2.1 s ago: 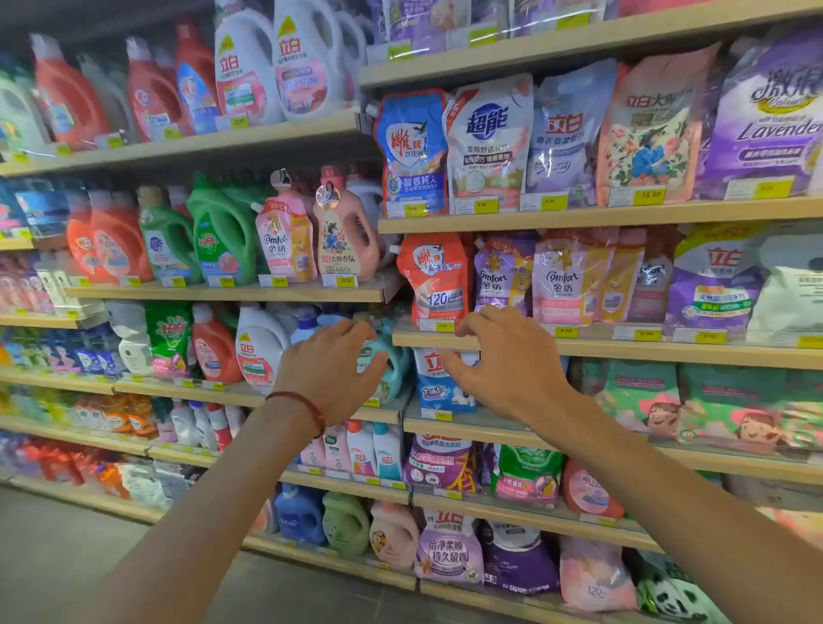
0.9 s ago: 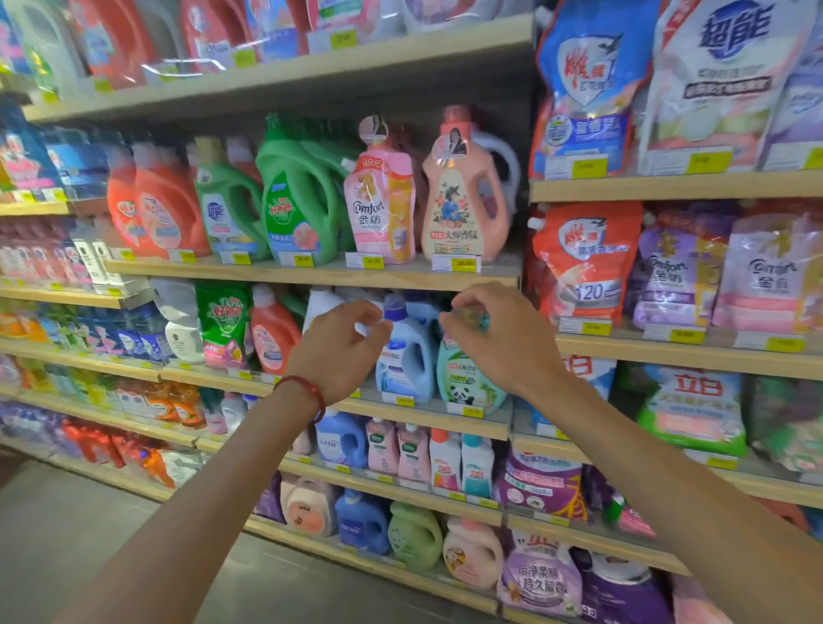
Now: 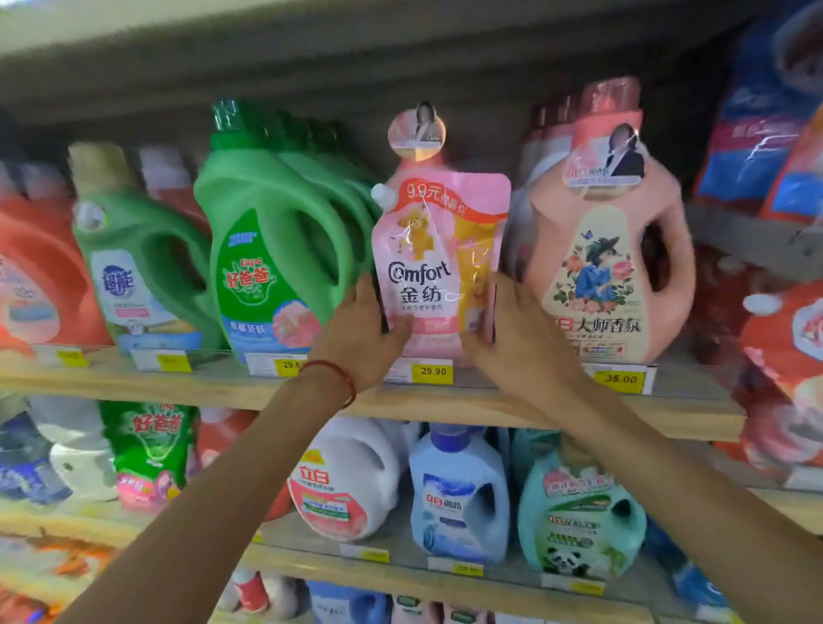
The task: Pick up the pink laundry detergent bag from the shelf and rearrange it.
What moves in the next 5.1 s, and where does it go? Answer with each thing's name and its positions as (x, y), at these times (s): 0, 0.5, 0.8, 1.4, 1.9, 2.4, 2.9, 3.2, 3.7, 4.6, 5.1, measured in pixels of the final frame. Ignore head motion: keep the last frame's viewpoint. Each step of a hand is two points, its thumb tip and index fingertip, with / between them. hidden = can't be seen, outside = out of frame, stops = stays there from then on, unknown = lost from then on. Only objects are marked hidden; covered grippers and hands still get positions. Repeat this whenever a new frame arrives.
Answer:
pink Comfort detergent pouch: (437, 266) (436, 264) (437, 262) (445, 262) (568, 369) outside outside outside outside outside outside
left hand: (409, 319)/(384, 291) (418, 322)/(392, 294) (404, 314)/(385, 282) (393, 318)/(381, 279) (508, 421)/(505, 359) outside outside outside outside outside outside
right hand: (466, 329)/(481, 294) (441, 322)/(477, 287) (438, 322)/(462, 286) (438, 322)/(481, 271) (572, 427)/(606, 401) outside outside outside outside outside outside

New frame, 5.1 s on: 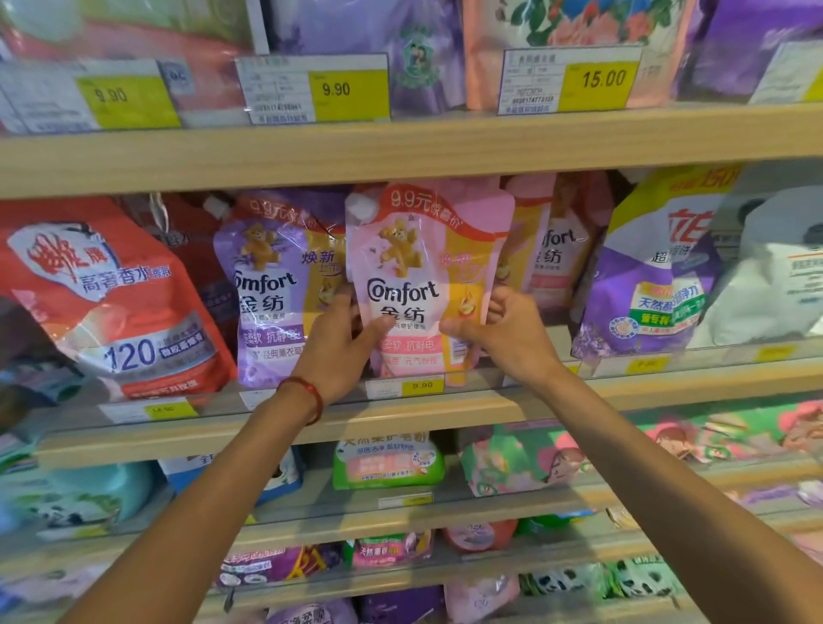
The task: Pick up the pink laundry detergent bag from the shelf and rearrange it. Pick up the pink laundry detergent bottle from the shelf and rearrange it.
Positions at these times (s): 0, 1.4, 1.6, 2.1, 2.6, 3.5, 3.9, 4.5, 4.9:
left hand: (388, 314)/(375, 293) (363, 362)/(335, 307) (299, 433)/(270, 389) outside outside outside outside outside outside
right hand: (445, 328)/(458, 312) (434, 380)/(456, 356) (386, 435)/(412, 406) outside outside outside outside outside outside

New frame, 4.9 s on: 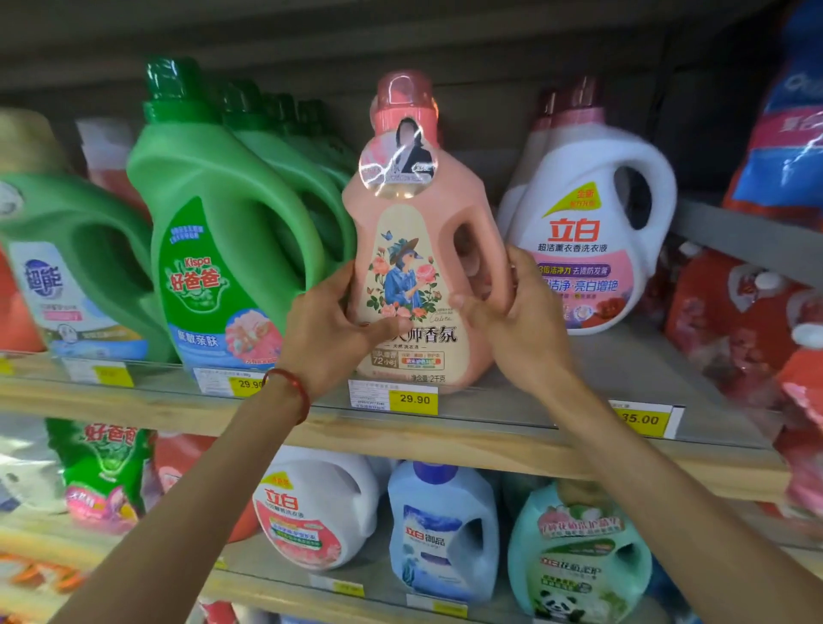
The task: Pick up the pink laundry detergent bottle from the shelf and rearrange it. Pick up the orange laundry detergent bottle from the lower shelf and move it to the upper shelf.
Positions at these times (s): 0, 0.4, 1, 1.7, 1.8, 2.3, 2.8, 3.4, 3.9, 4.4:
pink detergent bottle: (419, 255) (412, 256) (412, 270) (412, 270) (412, 270) (412, 270) (412, 270) hidden hidden hidden
left hand: (413, 324)/(386, 280) (403, 329)/(371, 289) (368, 383)/(361, 342) outside outside outside outside unknown
right hand: (453, 296)/(485, 258) (439, 303)/(483, 258) (450, 382)/(472, 340) outside outside outside unknown

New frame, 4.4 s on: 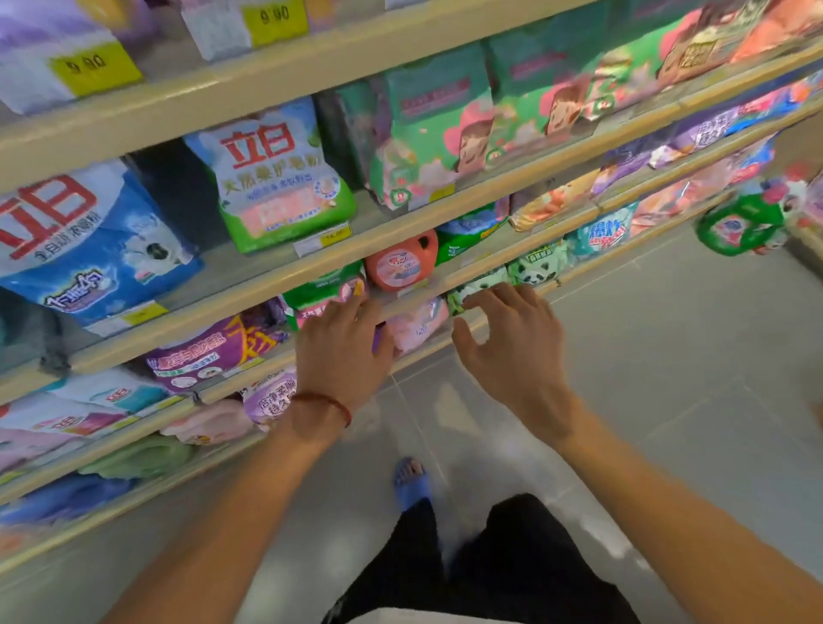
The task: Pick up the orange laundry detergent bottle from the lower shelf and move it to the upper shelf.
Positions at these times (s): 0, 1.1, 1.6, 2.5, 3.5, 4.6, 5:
orange detergent bottle: (403, 261) (403, 261) (401, 249) (400, 250) (405, 269) (405, 517) outside
left hand: (381, 330)/(368, 322) (411, 292)/(377, 278) (408, 270)/(369, 265) (412, 263)/(376, 264) (420, 291)/(380, 280) (472, 581)/(298, 592) outside
right hand: (465, 324)/(472, 312) (439, 271)/(438, 248) (422, 241)/(425, 231) (420, 237)/(421, 225) (438, 271)/(435, 260) (487, 533)/(448, 444) outside

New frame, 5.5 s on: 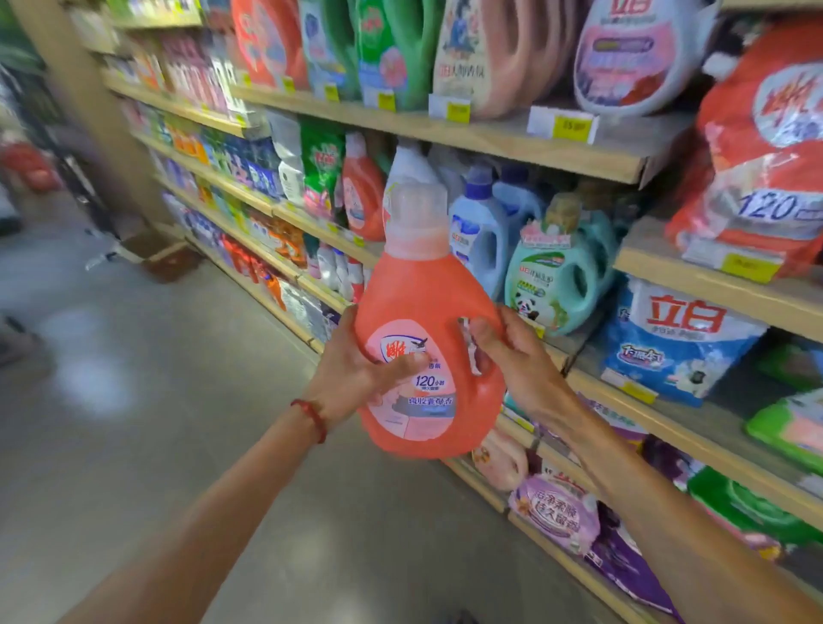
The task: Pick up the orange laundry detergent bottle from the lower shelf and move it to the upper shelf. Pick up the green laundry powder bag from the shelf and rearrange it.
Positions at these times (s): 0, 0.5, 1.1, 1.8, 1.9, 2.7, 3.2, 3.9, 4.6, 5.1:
orange detergent bottle: (428, 341) (352, 263) (272, 207) (286, 178) (282, 176) (277, 168) (268, 164) (271, 165) (255, 165) (259, 168)
green laundry powder bag: (323, 170) (323, 170) (323, 170) (323, 170) (323, 170) (323, 170) (327, 174) (330, 180) (310, 167) (284, 167)
left hand: (427, 356)/(385, 309) (346, 265)/(328, 245) (263, 205)/(264, 194) (282, 183)/(291, 174) (279, 182)/(292, 174) (297, 173)/(300, 153) (307, 176)/(307, 171) (309, 175)/(313, 173) (288, 155)/(287, 162) (265, 154)/(259, 158)
right hand: (470, 317)/(466, 330) (375, 235)/(370, 239) (284, 182)/(285, 192) (292, 157)/(302, 175) (288, 156)/(298, 175) (290, 165)/(296, 188) (288, 169)/(279, 176) (287, 167)/(286, 182) (276, 168)/(269, 182) (268, 168)/(275, 173)

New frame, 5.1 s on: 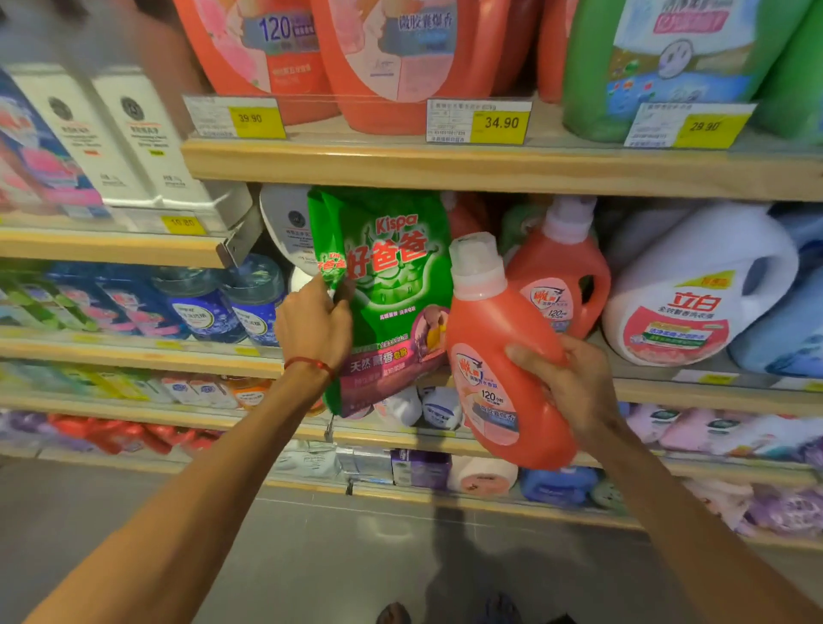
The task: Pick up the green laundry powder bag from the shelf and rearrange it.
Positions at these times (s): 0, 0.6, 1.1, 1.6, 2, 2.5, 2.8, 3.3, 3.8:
orange detergent bottle: (507, 364) (521, 337) (480, 290) (455, 276) (449, 276) (446, 283) stops
green laundry powder bag: (386, 299) (352, 353) (343, 359) (356, 349) (355, 347) (358, 348) (358, 349) (360, 358) (367, 374)
left hand: (341, 291)/(329, 305) (308, 353)/(301, 373) (306, 364)/(298, 379) (314, 363)/(314, 371) (308, 361)/(306, 374) (312, 358)/(313, 372) (314, 359)/(317, 371) (316, 372)/(317, 383) (329, 389)/(328, 401)
right hand: (507, 350)/(516, 350) (511, 306)/(532, 315) (482, 266)/(494, 269) (450, 266)/(462, 258) (446, 272)/(458, 258) (470, 298)/(479, 285) (480, 311)/(490, 284) (485, 301)/(489, 290) (493, 314)/(490, 281)

